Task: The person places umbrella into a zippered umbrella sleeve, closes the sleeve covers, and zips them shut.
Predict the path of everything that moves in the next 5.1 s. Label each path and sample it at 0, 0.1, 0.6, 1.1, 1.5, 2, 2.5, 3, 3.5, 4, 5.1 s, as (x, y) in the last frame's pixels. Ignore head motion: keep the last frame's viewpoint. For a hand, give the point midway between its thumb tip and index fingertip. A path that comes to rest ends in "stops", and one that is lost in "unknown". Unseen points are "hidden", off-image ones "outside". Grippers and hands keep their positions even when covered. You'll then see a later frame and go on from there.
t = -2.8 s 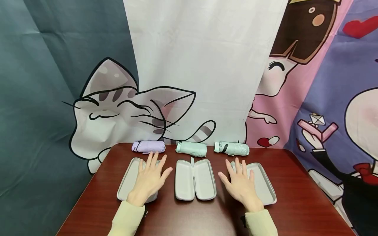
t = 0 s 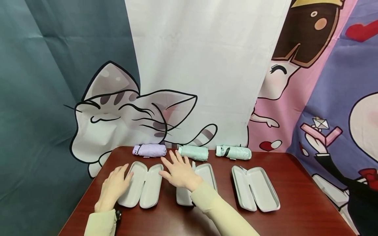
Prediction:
purple folded umbrella: (150, 151) (150, 151) (150, 151) (150, 151) (148, 150) (148, 151) (149, 153) (149, 151) (151, 151) (155, 155) (156, 173)
left hand: (129, 170) (127, 171) (126, 177) stops
right hand: (159, 165) (158, 164) (146, 159) (143, 154) (145, 153) (149, 155) (151, 157) (151, 154) (153, 154) (157, 157) (156, 175)

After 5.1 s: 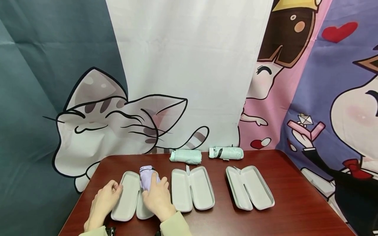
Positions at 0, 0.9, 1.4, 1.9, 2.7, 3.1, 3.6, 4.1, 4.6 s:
purple folded umbrella: (150, 181) (149, 192) stops
right hand: (149, 183) (148, 192) (148, 196) (144, 199) (146, 199) (145, 200) (147, 203) (151, 194) (157, 183)

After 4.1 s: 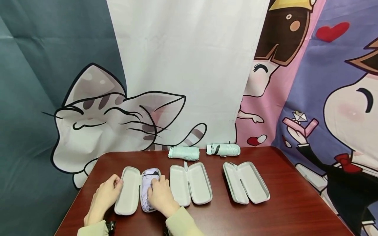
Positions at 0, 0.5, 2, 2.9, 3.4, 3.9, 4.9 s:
purple zippered umbrella case: (140, 190) (140, 190) (147, 188) (151, 188) stops
left hand: (119, 184) (119, 184) (141, 172) (154, 177) (155, 179) (156, 180) (153, 179)
right hand: (150, 189) (156, 179) (160, 182) (160, 181) (160, 181) (160, 181) (153, 178)

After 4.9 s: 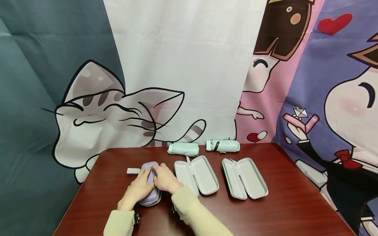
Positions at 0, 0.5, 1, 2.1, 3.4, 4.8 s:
left hand: (152, 175) (135, 177) (138, 183) (137, 184) (135, 189) (130, 196)
right hand: (152, 173) (147, 183) (146, 184) (149, 189) (145, 193) (144, 195)

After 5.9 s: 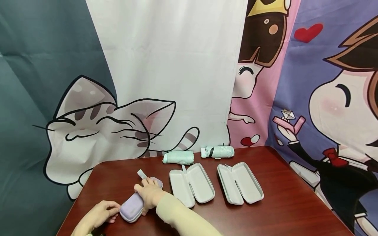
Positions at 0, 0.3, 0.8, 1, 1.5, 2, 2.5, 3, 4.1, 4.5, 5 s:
left hand: (119, 213) (118, 214) (116, 216) (116, 216) (115, 215) (113, 214) (113, 213) (113, 213) (112, 209) stops

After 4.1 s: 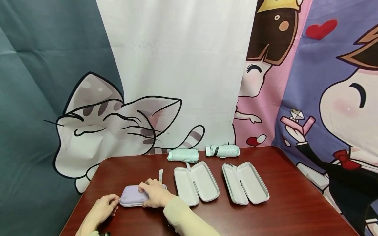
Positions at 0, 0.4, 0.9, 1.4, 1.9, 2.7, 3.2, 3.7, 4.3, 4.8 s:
right hand: (141, 202) (139, 201) (138, 199) (135, 198) (134, 198) (138, 202) (136, 200) (134, 199) stops

